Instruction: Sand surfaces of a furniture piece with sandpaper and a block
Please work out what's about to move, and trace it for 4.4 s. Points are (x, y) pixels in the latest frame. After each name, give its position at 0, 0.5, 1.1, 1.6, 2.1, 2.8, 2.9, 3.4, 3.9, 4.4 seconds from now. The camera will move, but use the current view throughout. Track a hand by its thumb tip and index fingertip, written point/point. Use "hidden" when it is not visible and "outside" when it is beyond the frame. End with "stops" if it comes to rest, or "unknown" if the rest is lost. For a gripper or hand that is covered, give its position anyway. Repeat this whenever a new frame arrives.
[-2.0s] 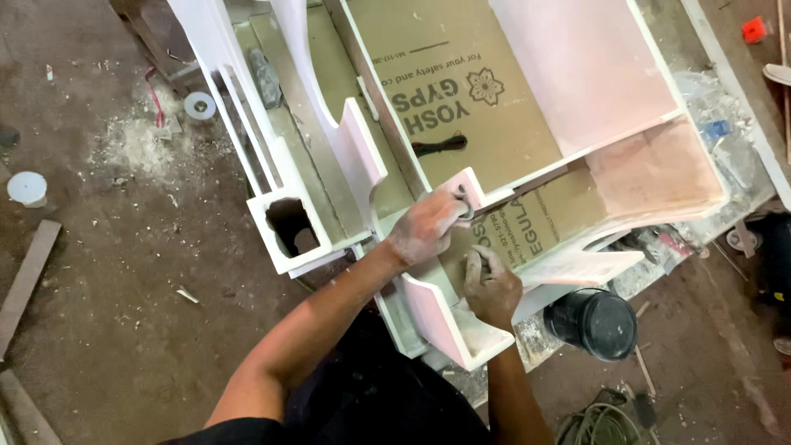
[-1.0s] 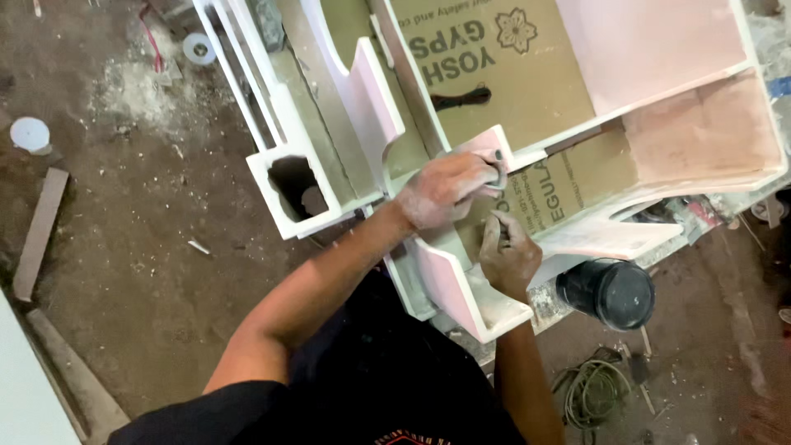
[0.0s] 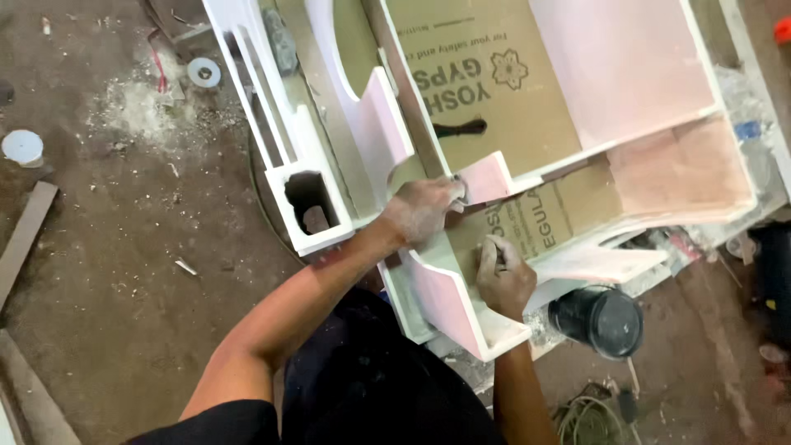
dusty folded sandpaper: (456, 193) (477, 169) (467, 183) (512, 159) (457, 186) (464, 186) (483, 201) (562, 205) (638, 274) (549, 264)
left hand: (462, 191)/(475, 184) (483, 182)/(482, 174) (486, 178)/(477, 175) (517, 186)/(511, 185) (480, 188)/(474, 185) (476, 199)/(469, 195) (486, 188)/(483, 188) (560, 192)/(559, 182) (507, 213)/(490, 144) (517, 194)/(530, 149)
right hand: (491, 237)/(491, 238) (489, 240)/(490, 234) (490, 235)/(491, 228) (491, 246)/(490, 237) (489, 232)/(491, 225) (489, 234)/(490, 228) (489, 235)/(489, 228) (635, 233)/(558, 193) (642, 300)/(647, 283) (549, 274)/(551, 253)

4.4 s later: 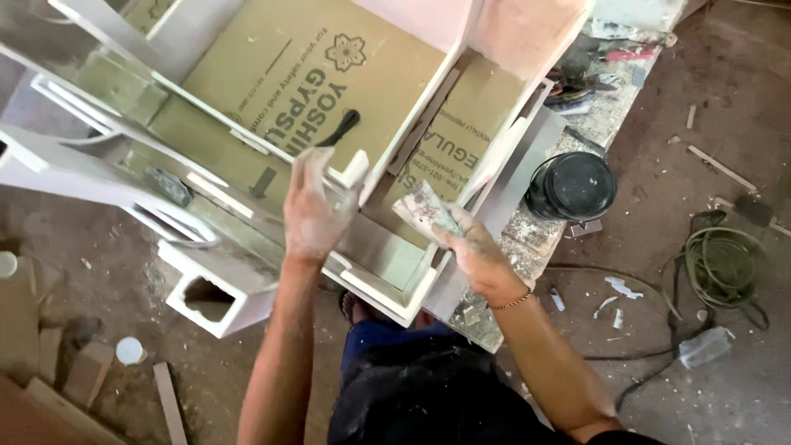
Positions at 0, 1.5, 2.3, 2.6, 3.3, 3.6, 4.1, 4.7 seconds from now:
dusty folded sandpaper: (426, 213) (407, 173) (527, 144) (517, 160) (514, 170) (513, 167) (534, 138) (524, 120)
left hand: (360, 182)/(334, 148) (362, 225)/(330, 175) (366, 219)/(330, 207) (366, 219)/(330, 204) (374, 212)/(335, 194) (371, 212)/(325, 182) (375, 215)/(330, 173) (361, 217)/(324, 198)
right hand: (426, 223)/(429, 201) (405, 217)/(392, 196) (513, 178)/(520, 149) (504, 175)/(516, 150) (504, 183)/(518, 153) (503, 180)/(511, 151) (509, 170)/(525, 138) (529, 134)/(520, 112)

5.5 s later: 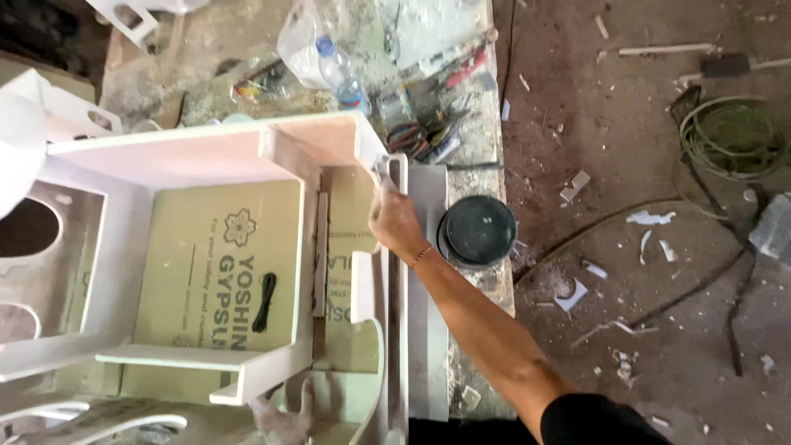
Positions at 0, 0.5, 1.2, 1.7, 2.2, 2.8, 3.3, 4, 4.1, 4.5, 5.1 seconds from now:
dusty folded sandpaper: (381, 173) (373, 148) (373, 133) (375, 131) (377, 157) (383, 148) (388, 161) (385, 147) (369, 153) (380, 121) (374, 120)
left hand: (309, 378)/(271, 376) (312, 371)/(273, 371) (311, 371)/(270, 372) (269, 387)/(270, 379) (315, 368)/(264, 363) (318, 378)/(251, 368) (316, 376)/(267, 375) (314, 382)/(266, 379) (313, 375)/(266, 372) (318, 384)/(277, 380) (319, 372)/(270, 371)
right hand: (376, 196)/(371, 153) (368, 173)/(373, 144) (376, 144)/(377, 126) (379, 139)/(387, 120) (380, 164)/(383, 147) (386, 157)/(389, 144) (388, 162)/(390, 150) (384, 150)/(375, 171) (366, 144)/(381, 171) (377, 127)/(378, 158) (371, 126)/(371, 102)

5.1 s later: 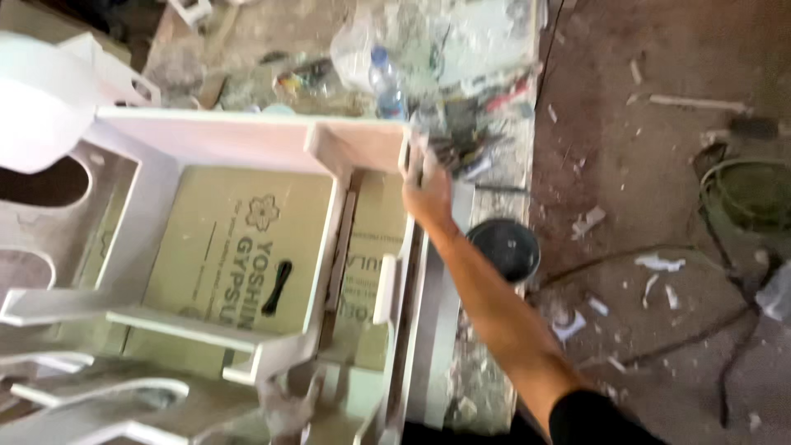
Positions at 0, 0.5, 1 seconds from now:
dusty folded sandpaper: (415, 145) (420, 150) (417, 162)
right hand: (412, 151)/(414, 128) (416, 178)/(410, 150) (410, 171)/(412, 156)

